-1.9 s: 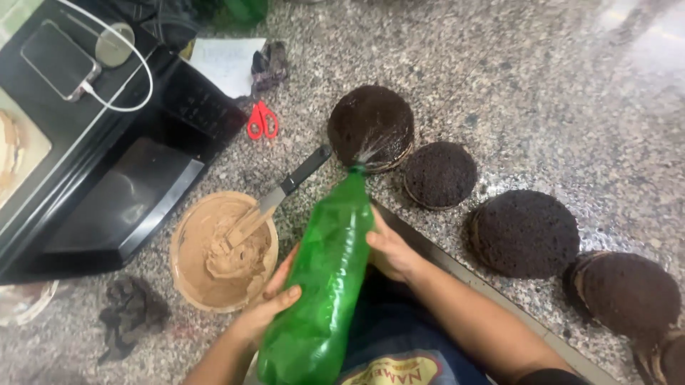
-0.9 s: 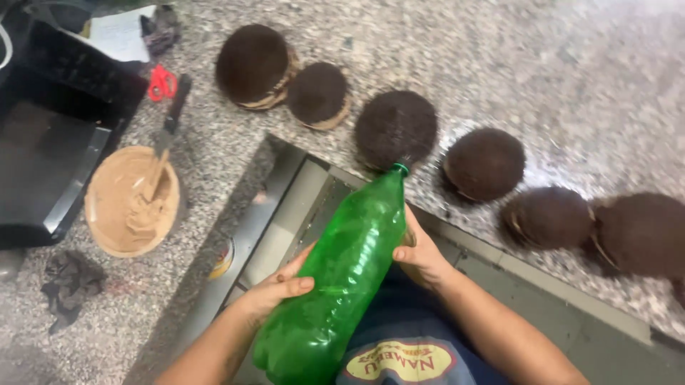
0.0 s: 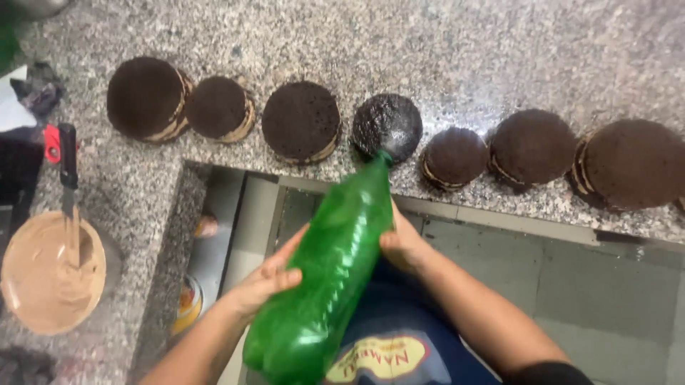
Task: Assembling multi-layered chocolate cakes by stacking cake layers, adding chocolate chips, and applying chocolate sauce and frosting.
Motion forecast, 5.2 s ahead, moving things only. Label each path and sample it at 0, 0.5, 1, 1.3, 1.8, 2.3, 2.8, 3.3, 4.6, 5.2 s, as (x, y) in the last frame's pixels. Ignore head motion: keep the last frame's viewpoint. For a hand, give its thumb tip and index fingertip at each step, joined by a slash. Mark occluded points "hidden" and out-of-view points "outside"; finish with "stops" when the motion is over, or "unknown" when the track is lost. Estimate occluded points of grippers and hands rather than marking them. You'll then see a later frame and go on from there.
green plastic bottle: (323, 273) (330, 267) (397, 253) (399, 259) (412, 254) (425, 255) (364, 282) (372, 280) (506, 229) (475, 214)
left hand: (295, 272)/(311, 225) (296, 272)/(331, 272) (378, 257)/(383, 237) (378, 267)/(385, 257) (393, 242)/(398, 222) (417, 248)/(411, 222) (333, 294)/(348, 286) (347, 286)/(360, 256) (519, 226)/(480, 210) (476, 213)/(453, 192)
right hand: (384, 243)/(361, 186) (394, 235)/(377, 182) (456, 209)/(412, 171) (453, 214)/(413, 175) (477, 219)/(439, 179) (493, 232)/(445, 190) (410, 230)/(373, 185) (430, 241)/(401, 192) (564, 195)/(499, 163) (544, 179)/(488, 146)

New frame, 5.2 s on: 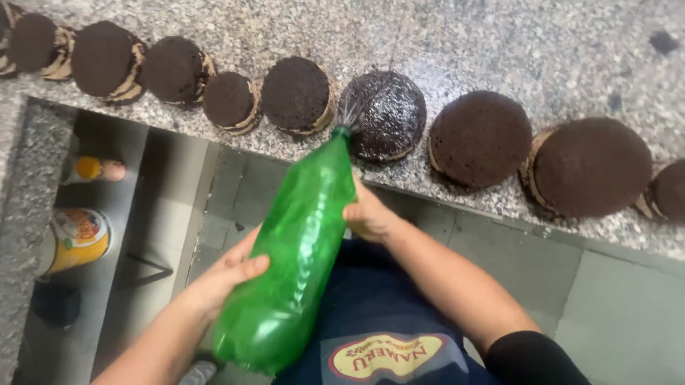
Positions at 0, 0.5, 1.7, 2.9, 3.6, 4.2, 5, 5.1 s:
green plastic bottle: (289, 255) (414, 234) (457, 245) (539, 196) (539, 179) (669, 242) outside outside
left hand: (267, 264)/(282, 224) (393, 239)/(397, 202) (449, 248)/(426, 209) (542, 195)/(513, 161) (553, 170)/(514, 140) outside/(612, 204) outside/(632, 163) outside/(643, 165)
right hand: (346, 215)/(330, 163) (489, 211)/(455, 143) (523, 213)/(465, 143) (641, 195)/(568, 124) (638, 150)/(572, 86) outside/(645, 140) outside/(684, 132) outside

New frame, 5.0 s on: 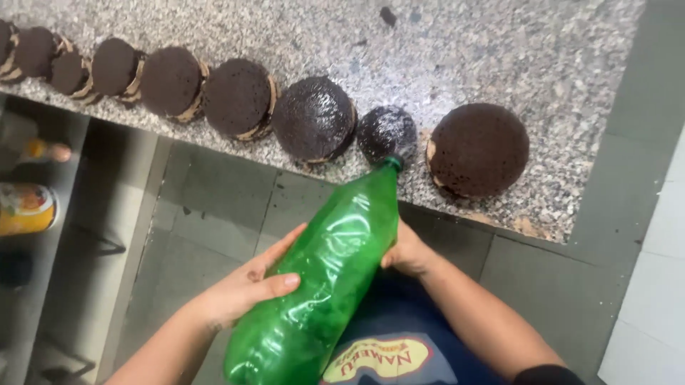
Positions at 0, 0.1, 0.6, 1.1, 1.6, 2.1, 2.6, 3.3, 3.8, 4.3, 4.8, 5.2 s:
green plastic bottle: (317, 283) (316, 275) (339, 274) (344, 283) (375, 292) (345, 287) (234, 278) (136, 252) (44, 271) outside outside outside
left hand: (296, 277)/(302, 227) (293, 274)/(310, 229) (325, 278)/(348, 220) (342, 295)/(360, 237) (386, 305)/(394, 233) (328, 307)/(333, 235) (144, 301)/(187, 254) (6, 374)/(2, 305) outside outside outside outside
right hand: (383, 266)/(354, 197) (381, 257)/(362, 188) (416, 284)/(390, 210) (426, 296)/(400, 221) (470, 312)/(434, 231) (415, 303)/(380, 215) (213, 274)/(225, 202) (63, 360)/(74, 278) outside outside outside outside

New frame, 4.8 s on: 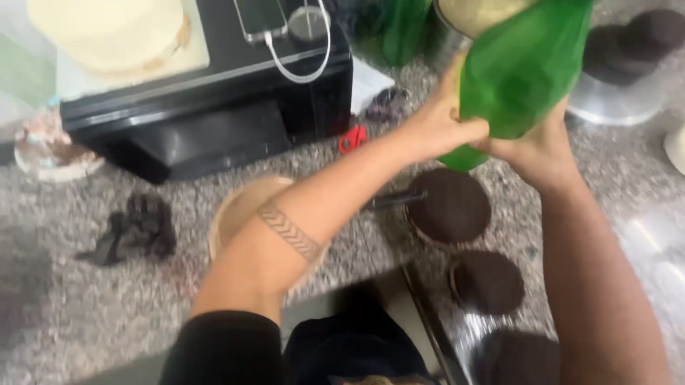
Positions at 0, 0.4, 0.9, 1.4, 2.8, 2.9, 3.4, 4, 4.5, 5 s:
green plastic bottle: (516, 75) (471, 71) (414, 70) stops
long icing spatula with black handle: (383, 201) (383, 201) (383, 201) (376, 192) (401, 349) (417, 330) (371, 312) (360, 359) (121, 320) (98, 342)
dark wiping cloth: (137, 231) (137, 231) (137, 231) (137, 231) (137, 231) (137, 231) (137, 231) (137, 231) (137, 231) (151, 262)
left hand: (486, 132)/(474, 46) (463, 93)/(446, 43) (286, 187)/(271, 146) (339, 314)/(350, 309) (328, 279)/(330, 255) (330, 279)/(334, 254) outside outside outside outside
right hand: (468, 138)/(522, 68) (446, 92)/(481, 46) (448, 79)/(459, 64) (422, 189)/(408, 164) outside/(442, 366) (469, 374)/(470, 348) (419, 352)/(409, 321) outside (166, 355)/(167, 327) (149, 270)/(149, 261)

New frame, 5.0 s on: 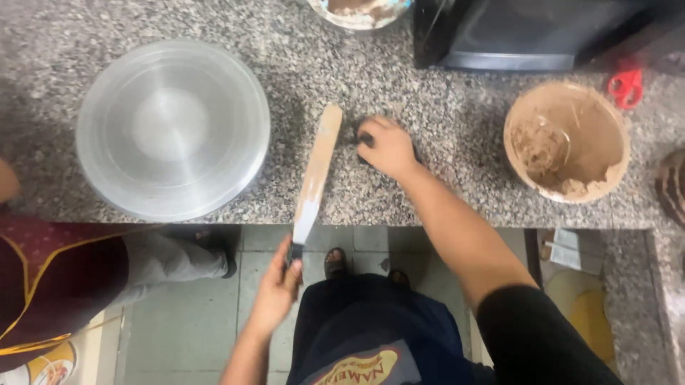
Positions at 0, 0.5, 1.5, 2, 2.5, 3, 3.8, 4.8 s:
long icing spatula with black handle: (311, 198) (425, 224) (414, 247) (517, 371) (348, 360) (301, 254) (303, 203) (321, 230)
dark wiping cloth: (369, 137) (529, 345) outside (447, 382) (560, 295) (409, 158) (342, 144) (404, 129)
left hand: (300, 264)/(289, 236) (371, 265)/(385, 235) (373, 281)/(382, 256) outside outside (282, 332)/(279, 342) (294, 281)/(292, 289) (279, 292)/(262, 291)
right hand: (361, 144)/(362, 135) (558, 342)/(554, 332) outside outside/(466, 383) (574, 304)/(564, 280) (460, 137)/(511, 90) (336, 148)/(340, 123) (395, 130)/(391, 119)

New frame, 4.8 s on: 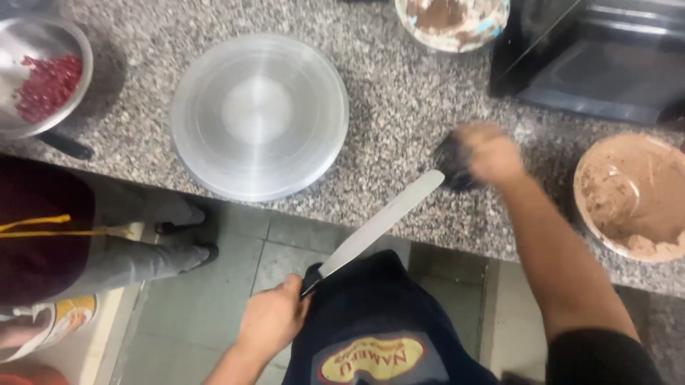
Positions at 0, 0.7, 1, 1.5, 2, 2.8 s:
long icing spatula with black handle: (359, 243) (433, 204) (352, 256) (362, 210) (356, 240) (354, 169)
dark wiping cloth: (456, 160) (368, 240) (463, 187) (382, 234) (438, 181) (478, 165)
left hand: (310, 295)/(294, 291) (365, 264)/(347, 264) (288, 292)/(274, 285) (322, 258)/(307, 260) (308, 280)/(288, 277) (315, 219)/(316, 189)
right hand: (446, 160)/(443, 148) (380, 237)/(367, 219) (473, 188)/(474, 176) (379, 257)/(372, 237) (456, 168)/(446, 168) (448, 262)/(474, 228)

